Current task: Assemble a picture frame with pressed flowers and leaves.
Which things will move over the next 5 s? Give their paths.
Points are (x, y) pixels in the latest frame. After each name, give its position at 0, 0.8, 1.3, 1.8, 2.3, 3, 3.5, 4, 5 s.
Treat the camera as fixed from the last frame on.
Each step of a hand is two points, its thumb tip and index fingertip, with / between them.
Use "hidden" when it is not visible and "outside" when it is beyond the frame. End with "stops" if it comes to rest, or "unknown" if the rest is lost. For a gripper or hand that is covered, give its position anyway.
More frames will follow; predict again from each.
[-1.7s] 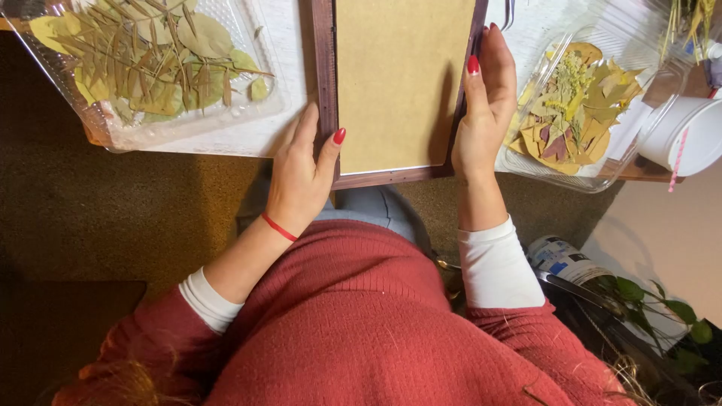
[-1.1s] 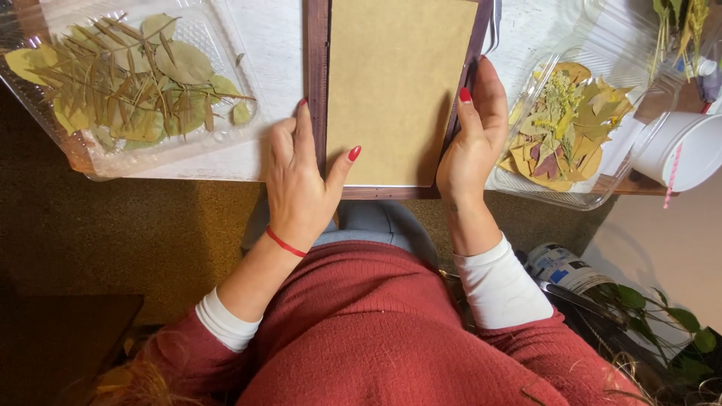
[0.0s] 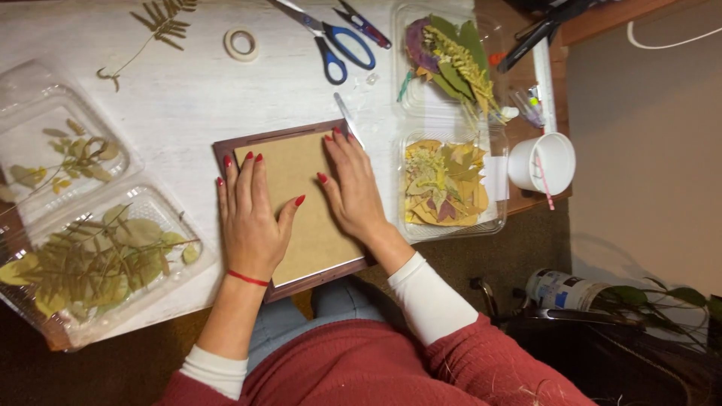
dark wooden picture frame with pressed flowers and tan backing: (298, 205) (300, 207) (303, 201) (303, 202) (296, 191) (298, 189) (310, 175) (319, 173) (310, 182)
left hand: (299, 200)/(258, 159) (306, 197)/(257, 153) (309, 189)/(259, 150) (309, 194)/(263, 154) (333, 215)/(287, 169) (338, 211)/(296, 170) (337, 222)/(311, 176) (338, 214)/(318, 173) (342, 234)/(333, 180)
right hand: (321, 177)/(329, 139) (341, 157)/(343, 127) (336, 153)/(336, 128) (333, 160)/(333, 135) (315, 167)/(312, 135) (342, 199)/(350, 162) (340, 211)/(350, 173) (344, 209)/(352, 175) (345, 196)/(360, 183)

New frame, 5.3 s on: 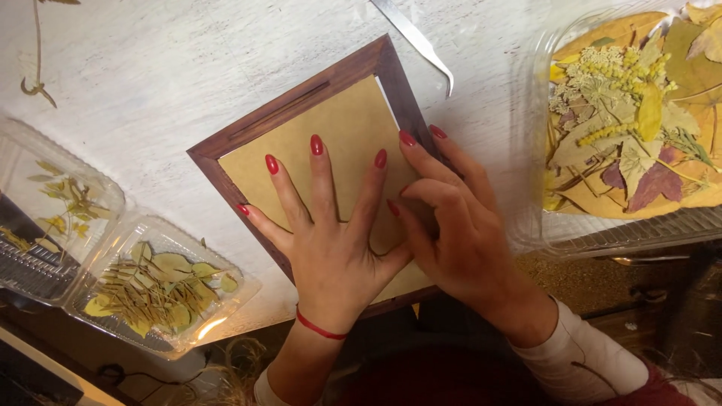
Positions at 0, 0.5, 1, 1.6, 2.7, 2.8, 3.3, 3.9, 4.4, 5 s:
dark wooden picture frame with pressed flowers and tan backing: (336, 182) (332, 196) (329, 200) (325, 187) (338, 204) (342, 207) (335, 195) (320, 214) (310, 197) (288, 386)
left hand: (421, 231)/(385, 159) (356, 223)/(246, 181) (346, 223)/(235, 185) (411, 226)/(355, 152) (414, 253)/(367, 154) (410, 246)/(357, 156) (370, 315)/(298, 253) (307, 267)/(237, 256) (268, 231)/(231, 212) (226, 296)/(169, 272)
right hand: (399, 200)/(413, 187) (431, 164)/(437, 129) (426, 165)/(430, 119) (410, 198)/(430, 163) (396, 187)/(413, 184) (392, 190)/(409, 190) (413, 274)/(418, 226) (423, 234)/(456, 167) (399, 236)/(422, 171) outside

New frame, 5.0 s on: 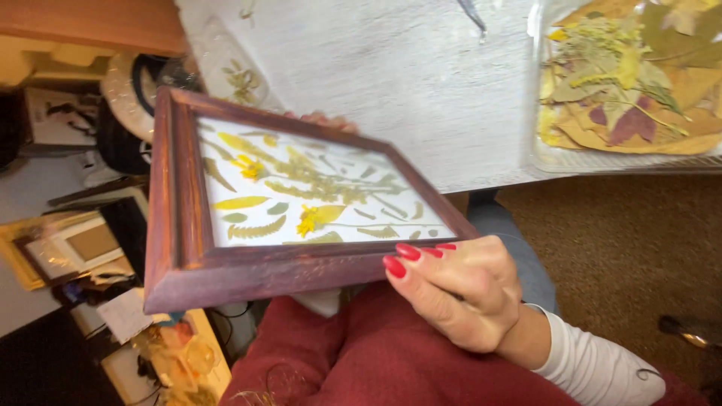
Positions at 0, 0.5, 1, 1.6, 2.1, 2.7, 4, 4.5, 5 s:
dark wooden picture frame with pressed flowers and tan backing: (307, 189) (313, 201) (340, 176) (310, 199) (299, 202) (375, 104) (360, 103) stops
left hand: (297, 160)/(278, 132) (296, 154)/(283, 130) (289, 176)/(282, 159) (287, 139)/(285, 121) (283, 119)/(283, 104) (346, 140)/(327, 127) (353, 153)/(313, 68) (359, 167)/(330, 71) (358, 166)/(330, 70)
right hand: (401, 264)/(397, 260) (379, 306)/(352, 307) (384, 296)/(362, 303) (381, 302)/(352, 317) (378, 294)/(360, 307) (424, 128)/(450, 74) (411, 138)/(386, 38) (417, 143)/(379, 39) (419, 143)/(381, 39)

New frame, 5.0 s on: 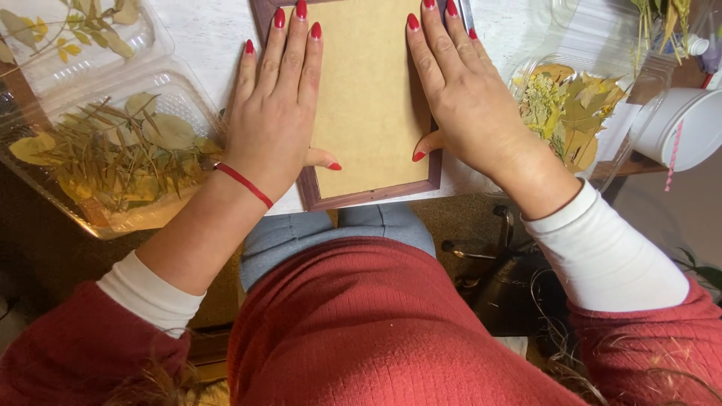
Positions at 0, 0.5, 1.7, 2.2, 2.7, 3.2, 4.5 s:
left hand: (333, 170)/(313, 30) (337, 166)/(312, 26) (341, 150)/(328, 22) (340, 154)/(333, 25) (338, 149)/(331, 23) (358, 156)/(335, 22) (410, 148)/(418, 32)
right hand: (423, 156)/(416, 23) (416, 141)/(416, 9) (417, 146)/(410, 7) (410, 146)/(410, 7) (414, 146)/(414, 7) (413, 153)/(450, 24) (397, 148)/(440, 109)

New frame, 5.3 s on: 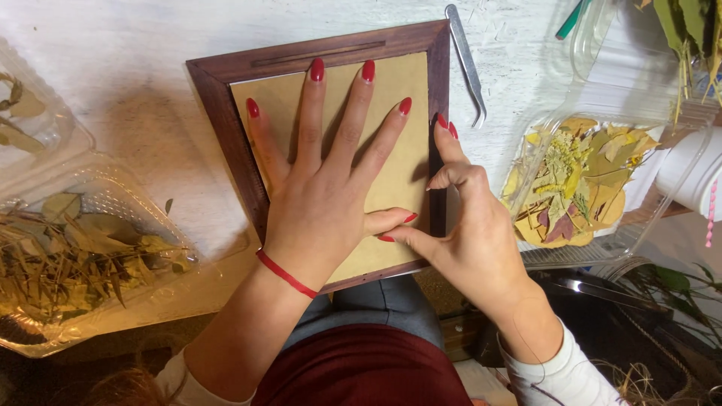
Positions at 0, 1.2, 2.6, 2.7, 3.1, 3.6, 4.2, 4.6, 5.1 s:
dark wooden picture frame with pressed flowers and tan backing: (343, 169) (340, 177) (335, 172) (337, 172) (319, 160) (327, 145) (328, 140) (327, 147) (339, 141)
left hand: (408, 223)/(408, 106) (402, 225)/(406, 108) (403, 253)/(352, 167) (400, 252)/(342, 167) (396, 225)/(342, 143) (384, 223)/(337, 136) (388, 218)/(342, 136) (384, 221)/(343, 137) (407, 227)/(358, 135)
right hand: (394, 225)/(445, 183) (396, 196)/(424, 160) unknown

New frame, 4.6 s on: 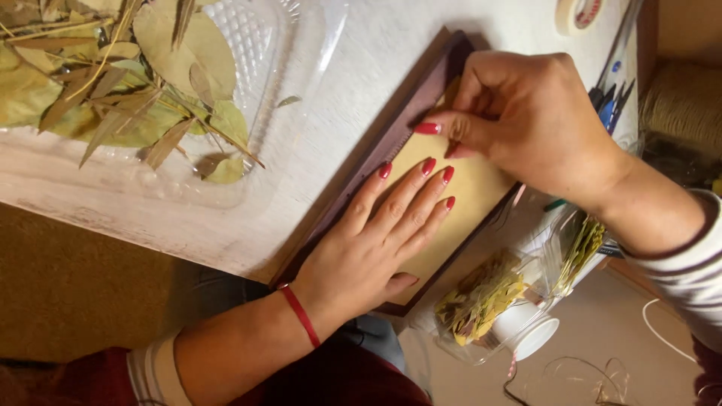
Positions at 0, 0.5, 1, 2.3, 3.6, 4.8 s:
dark wooden picture frame with pressed flowers and tan backing: (433, 197) (446, 199) (469, 236) (473, 229) (437, 253) (427, 242)
left hand: (412, 282)/(447, 198) (440, 298)/(480, 209) (462, 272)/(520, 227) (457, 301)/(548, 218) (426, 298)/(486, 253) (362, 322)/(379, 299)
right hand: (442, 116)/(459, 118) (503, 277)/(540, 269) (458, 301)/(486, 298) (515, 264)/(545, 277) (407, 322)/(439, 324) (435, 314)/(457, 314)

